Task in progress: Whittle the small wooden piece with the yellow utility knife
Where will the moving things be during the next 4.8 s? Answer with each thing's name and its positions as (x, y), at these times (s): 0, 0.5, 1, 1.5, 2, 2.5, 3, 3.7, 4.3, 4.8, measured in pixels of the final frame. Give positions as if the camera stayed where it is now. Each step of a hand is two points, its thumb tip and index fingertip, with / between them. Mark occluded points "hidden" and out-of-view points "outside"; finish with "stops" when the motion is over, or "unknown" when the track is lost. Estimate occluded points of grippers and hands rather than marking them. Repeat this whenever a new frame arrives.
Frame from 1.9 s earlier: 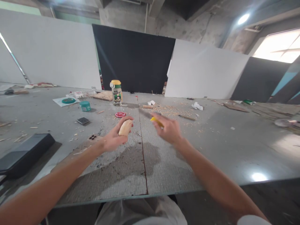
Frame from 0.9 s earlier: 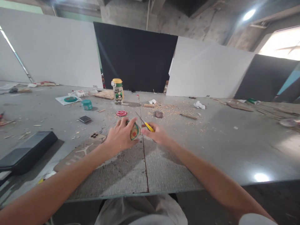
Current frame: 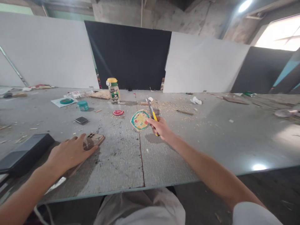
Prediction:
small painted wooden piece: (140, 120) (138, 122) (133, 126) (130, 124) (128, 123) (123, 124) (124, 123) (125, 125) (124, 125) (122, 127)
yellow utility knife: (154, 115) (151, 116) (149, 121) (143, 125) (142, 124) (143, 124) (161, 109) (142, 126) (144, 124) (145, 124)
left hand: (97, 144)/(86, 135) (98, 145)/(84, 138) (134, 129)/(138, 119) (132, 133)/(136, 118) (133, 130)/(136, 121) (130, 130)/(133, 120) (127, 130)/(133, 120) (129, 133)/(134, 118) (124, 133)/(134, 119) (125, 134)/(134, 120)
right hand: (146, 119)/(151, 124) (144, 121)/(149, 126) (142, 126)/(145, 130) (140, 125)/(141, 130) (143, 125)/(145, 122) (141, 127)/(143, 126) (157, 113)/(158, 113) (140, 129)/(143, 129) (144, 126)/(145, 122) (143, 127)/(145, 127)

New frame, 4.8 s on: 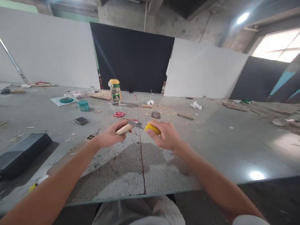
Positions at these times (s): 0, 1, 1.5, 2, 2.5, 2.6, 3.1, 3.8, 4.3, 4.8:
yellow utility knife: (149, 128) (169, 112) (146, 132) (152, 122) (146, 134) (145, 135) (155, 121) (146, 134) (148, 130) (149, 123)
left hand: (127, 136)/(137, 122) (127, 139)/(137, 126) (132, 136)/(134, 120) (127, 140)/(134, 125) (128, 143)/(136, 127) (128, 143)/(137, 127) (128, 143)/(137, 125) (124, 139)/(133, 120) (123, 141)/(132, 123) (133, 137)/(129, 114)
right hand: (146, 130)/(148, 130) (168, 112)/(168, 111) (144, 134)/(149, 135) (153, 124)/(153, 120) (144, 138)/(144, 133) (143, 139)/(144, 134) (153, 124)/(154, 123) (145, 138)/(147, 135) (146, 134)/(147, 128) (148, 126)/(150, 127)

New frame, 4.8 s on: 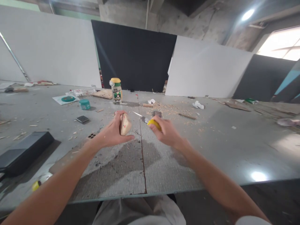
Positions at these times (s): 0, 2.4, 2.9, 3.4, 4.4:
yellow utility knife: (150, 122) (145, 125) (167, 112) (145, 130) (161, 117)
right hand: (149, 126)/(152, 126) (143, 128)/(148, 127) (163, 112)/(165, 114) (143, 132)/(147, 132) (158, 119)/(160, 120)

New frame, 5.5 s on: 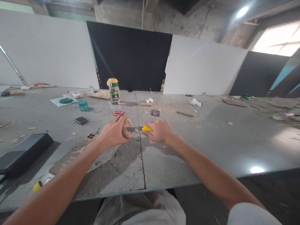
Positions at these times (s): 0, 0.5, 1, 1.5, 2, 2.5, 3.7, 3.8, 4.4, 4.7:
yellow utility knife: (144, 129) (148, 127) (148, 127) (145, 132) (155, 120) (147, 131) (148, 128) (151, 122) (146, 130) (146, 128)
right hand: (142, 131)/(148, 128) (146, 130)/(152, 129) (147, 129)/(152, 127) (142, 136)/(149, 133) (153, 123)/(157, 122) (143, 136)/(149, 133) (144, 133)/(151, 130) (151, 123)/(156, 122) (143, 135)/(150, 132) (143, 132)/(149, 129)

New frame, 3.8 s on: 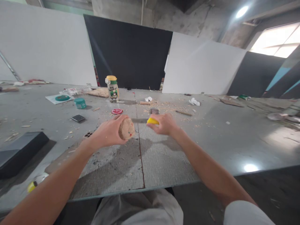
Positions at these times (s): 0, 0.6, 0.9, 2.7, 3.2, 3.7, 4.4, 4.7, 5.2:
yellow utility knife: (150, 121) (145, 129) (145, 127) (147, 128) (161, 114) (146, 128) (147, 127) (148, 126) (154, 121)
right hand: (150, 122)/(154, 121) (142, 134)/(148, 131) (142, 131)/(148, 128) (142, 133)/(149, 130) (158, 116)/(163, 118) (142, 133)/(149, 131) (144, 132)/(151, 129) (145, 130)/(150, 127) (151, 125)/(157, 125)

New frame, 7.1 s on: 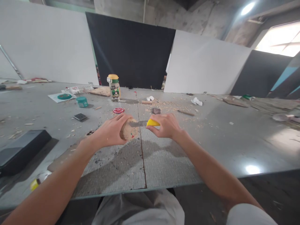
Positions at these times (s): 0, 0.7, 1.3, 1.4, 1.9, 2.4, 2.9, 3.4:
small painted wooden piece: (130, 129) (132, 131) (131, 134) (132, 134) (132, 128) (133, 128) (130, 124) (126, 123)
yellow utility knife: (150, 123) (151, 126) (161, 114) (182, 98) (150, 122) (149, 121) (143, 129) (164, 109)
left hand: (130, 139)/(133, 120) (129, 138)/(134, 125) (128, 140)/(135, 125) (129, 141)/(136, 127) (139, 131)/(133, 128) (137, 138)/(142, 124) (131, 135)/(136, 120) (129, 132)/(133, 117)
right hand: (145, 127)/(151, 123) (146, 131)/(154, 128) (160, 117)/(163, 116) (174, 104)/(175, 108) (140, 130)/(143, 127) (142, 126)/(145, 128) (139, 134)/(145, 131) (160, 110)/(163, 114)

